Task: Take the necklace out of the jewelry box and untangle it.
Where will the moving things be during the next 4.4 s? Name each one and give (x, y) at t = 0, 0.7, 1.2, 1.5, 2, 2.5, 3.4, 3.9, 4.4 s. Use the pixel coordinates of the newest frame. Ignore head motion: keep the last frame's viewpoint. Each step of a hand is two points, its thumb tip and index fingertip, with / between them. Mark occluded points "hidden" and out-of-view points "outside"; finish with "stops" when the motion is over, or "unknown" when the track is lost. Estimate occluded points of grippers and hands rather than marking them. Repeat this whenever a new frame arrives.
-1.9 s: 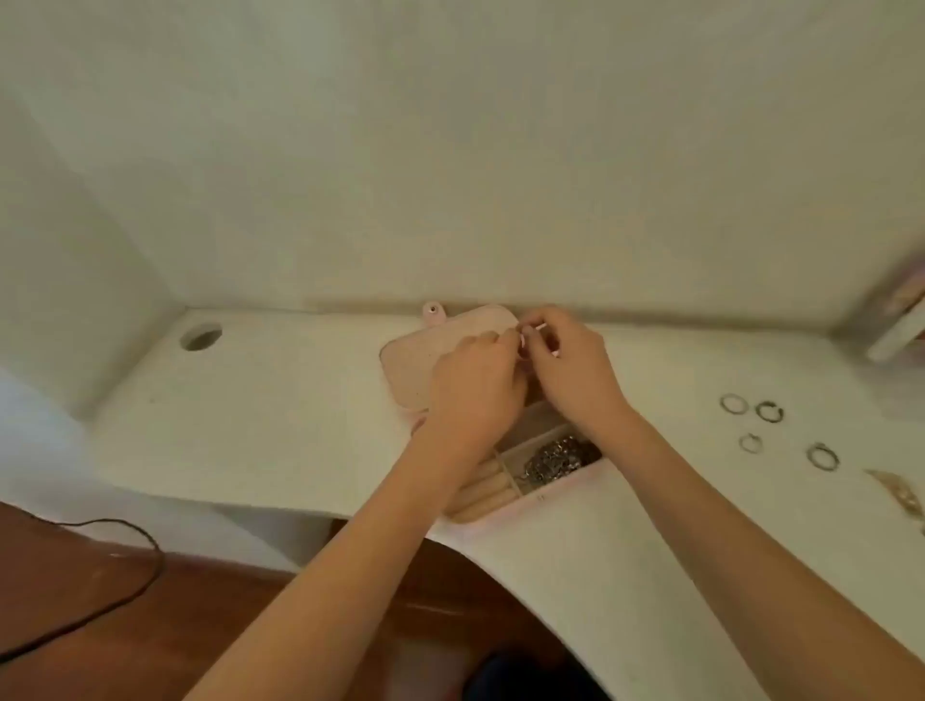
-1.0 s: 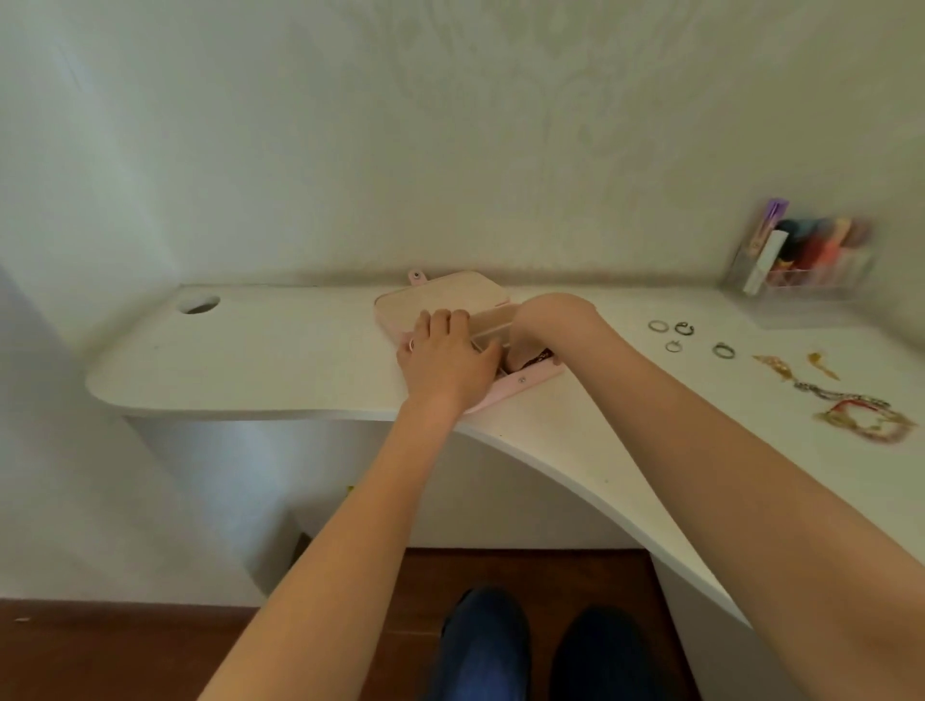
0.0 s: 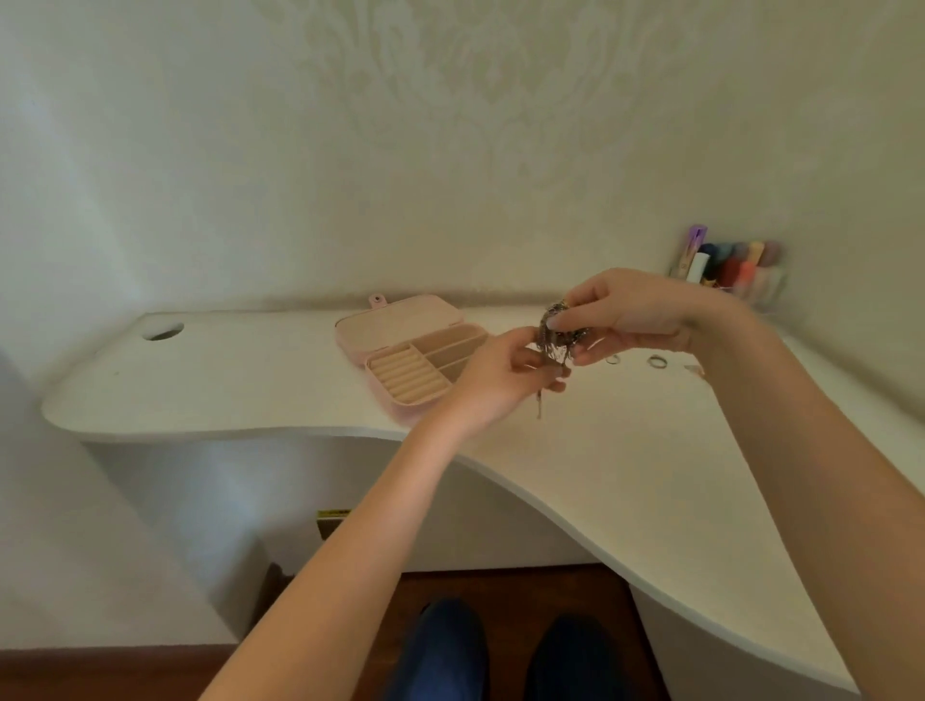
tangled silver chain necklace: (555, 341) (578, 401) (583, 411) (582, 415) (590, 396) (586, 411) (583, 394) (580, 395) (567, 393)
left hand: (557, 368)/(560, 346) (544, 382)/(564, 375) (563, 406)/(583, 394) (564, 404)/(577, 397) (554, 407)/(566, 397) (579, 405)/(587, 388) (570, 410)/(590, 386) (564, 411)/(587, 388) (549, 412)/(579, 397)
right hand: (548, 327)/(547, 340) (615, 399)/(607, 386) (612, 405)/(588, 397) (619, 387)/(586, 374) (619, 384)/(590, 365) (587, 399)/(577, 370) (628, 383)/(598, 365) (629, 390)/(600, 384) (574, 403)/(580, 402)

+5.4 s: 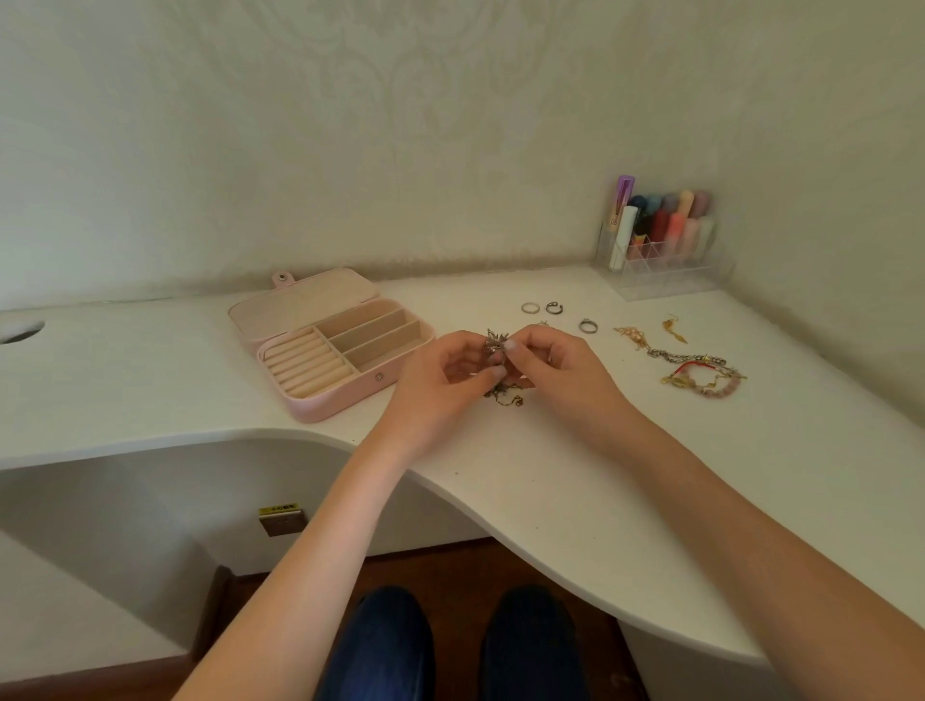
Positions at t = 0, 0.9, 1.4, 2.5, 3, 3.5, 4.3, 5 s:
tangled silver chain necklace: (499, 369) (488, 390) (482, 390) (490, 408) (488, 409) (485, 401) (483, 399) (476, 386)
left hand: (502, 369)/(505, 353) (492, 367)/(490, 374) (495, 358)/(490, 366) (529, 353)/(542, 356) (531, 344)/(533, 354) (522, 338)/(516, 339) (514, 334)/(502, 345) (456, 319)/(462, 332)
right hand: (506, 345)/(499, 360) (518, 335)/(503, 339) (531, 317)/(508, 325) (547, 304)/(523, 312) (547, 303)/(521, 311) (550, 324)/(533, 306) (551, 322)/(541, 318) (602, 289)/(594, 284)

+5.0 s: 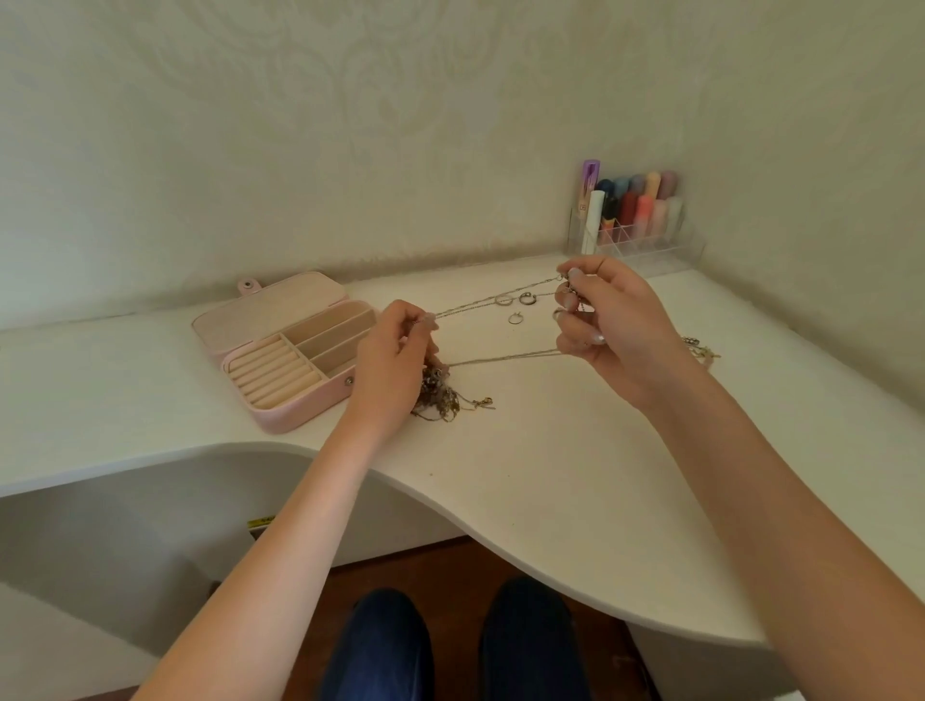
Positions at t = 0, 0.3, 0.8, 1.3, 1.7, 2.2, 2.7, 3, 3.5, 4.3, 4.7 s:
tangled silver chain necklace: (448, 383) (450, 363) (468, 360) (486, 376) (489, 377) (509, 385) (506, 376) (498, 368) (499, 368) (504, 384) (502, 389)
left hand: (424, 316)/(431, 329) (411, 289)/(436, 322) (436, 286)/(452, 340) (499, 343)/(486, 375) (486, 365)/(499, 367) (481, 377)/(510, 386) (488, 375)/(523, 348) (479, 376)/(519, 315) (480, 354)/(510, 304) (486, 378)/(518, 282) (485, 390)/(526, 288)
right hand: (568, 277)/(558, 272) (594, 257)/(585, 256) (626, 255)/(619, 252) (707, 289)/(702, 286) (707, 298)/(714, 304) (717, 308)/(747, 302) (732, 308)/(758, 299) (716, 322)/(737, 312) (685, 342)/(686, 337) (581, 374)/(572, 370) (486, 355)/(489, 372)

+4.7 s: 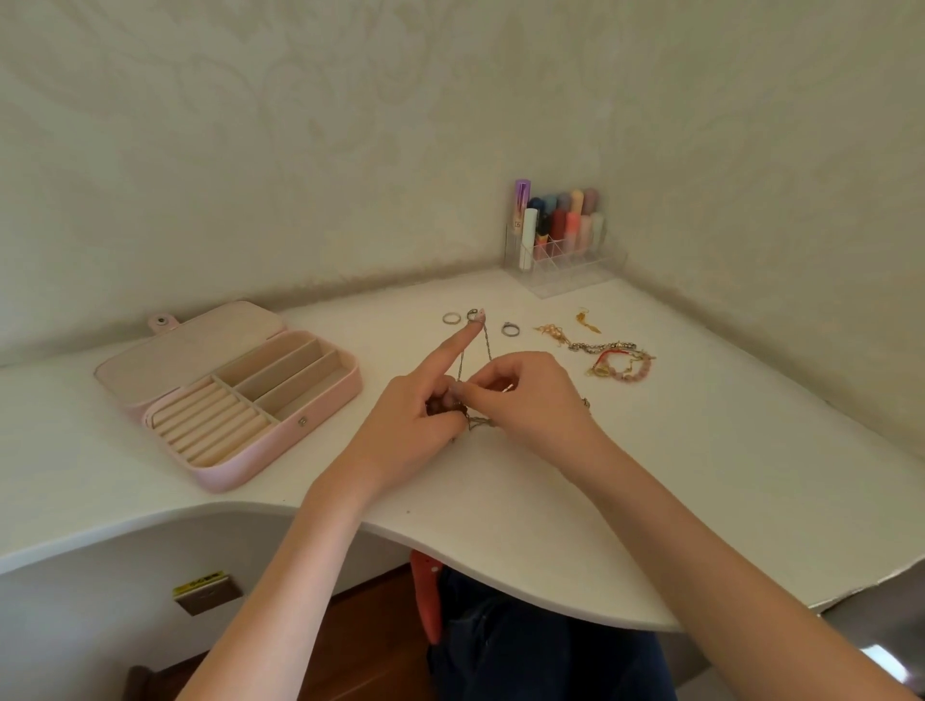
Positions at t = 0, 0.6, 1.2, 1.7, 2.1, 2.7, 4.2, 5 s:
tangled silver chain necklace: (471, 413) (458, 422) (478, 425) (473, 425) (472, 420) (486, 424) (495, 430) (485, 432)
left hand: (454, 416)/(486, 310) (474, 379)/(435, 288) (442, 354)/(405, 286) (493, 289)/(455, 192) (462, 233)/(407, 149) (472, 223)/(416, 136) (395, 279)/(410, 292) (477, 306)/(470, 298)
right hand: (451, 380)/(455, 396) (471, 386)/(478, 397) (507, 359)/(514, 368) (460, 354)/(443, 373) (480, 367)/(465, 373) (472, 348)/(468, 371) (491, 357)/(484, 378) (478, 280)/(458, 305)

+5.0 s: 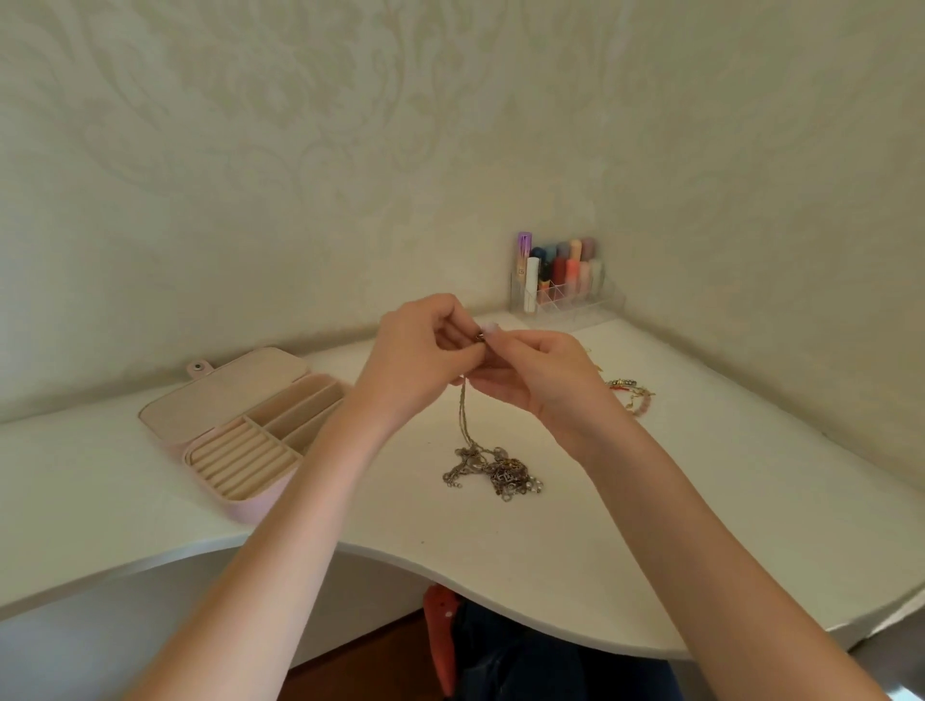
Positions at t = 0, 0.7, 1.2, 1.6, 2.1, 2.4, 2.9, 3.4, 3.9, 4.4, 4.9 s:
tangled silver chain necklace: (493, 465) (509, 464) (508, 463) (510, 463) (511, 464) (512, 464) (510, 464) (514, 467) (516, 461) (538, 453) (537, 453)
left hand: (483, 349)/(476, 343) (527, 390)/(532, 385) (536, 361)/(548, 383) (551, 357)/(566, 364) (551, 362)/(555, 373) (560, 357)/(558, 355) (561, 372)/(559, 352) (567, 401)/(566, 403) (530, 386)/(521, 401) (540, 389)/(534, 406) (534, 416)/(541, 437)
right hand: (483, 327)/(466, 349) (568, 311)/(540, 314) (565, 332)/(551, 339) (564, 322)/(550, 340) (558, 325)/(563, 341) (556, 328)/(562, 347) (560, 334)/(565, 352) (610, 323)/(605, 352) (691, 364)/(684, 388) (713, 380)/(700, 406) (743, 387)/(735, 414)

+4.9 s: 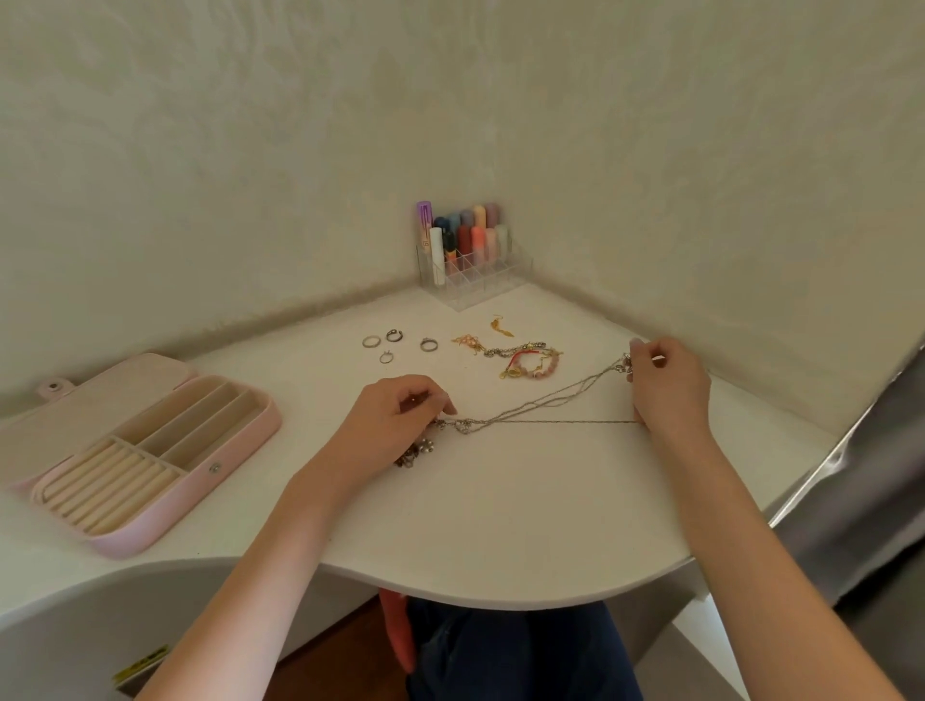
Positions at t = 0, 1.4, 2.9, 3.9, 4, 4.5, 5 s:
left hand: (443, 391)/(451, 411) (458, 420)/(454, 409) (428, 364)/(428, 374) (458, 413)/(467, 404) (456, 410)/(465, 406) (451, 409)/(452, 412) (441, 390)/(443, 402)
right hand: (636, 337)/(631, 363) (476, 382)/(479, 398) (469, 383)/(485, 416) (483, 365)/(481, 394) (483, 367)/(477, 395) (470, 402)/(469, 406) (490, 388)/(486, 398)

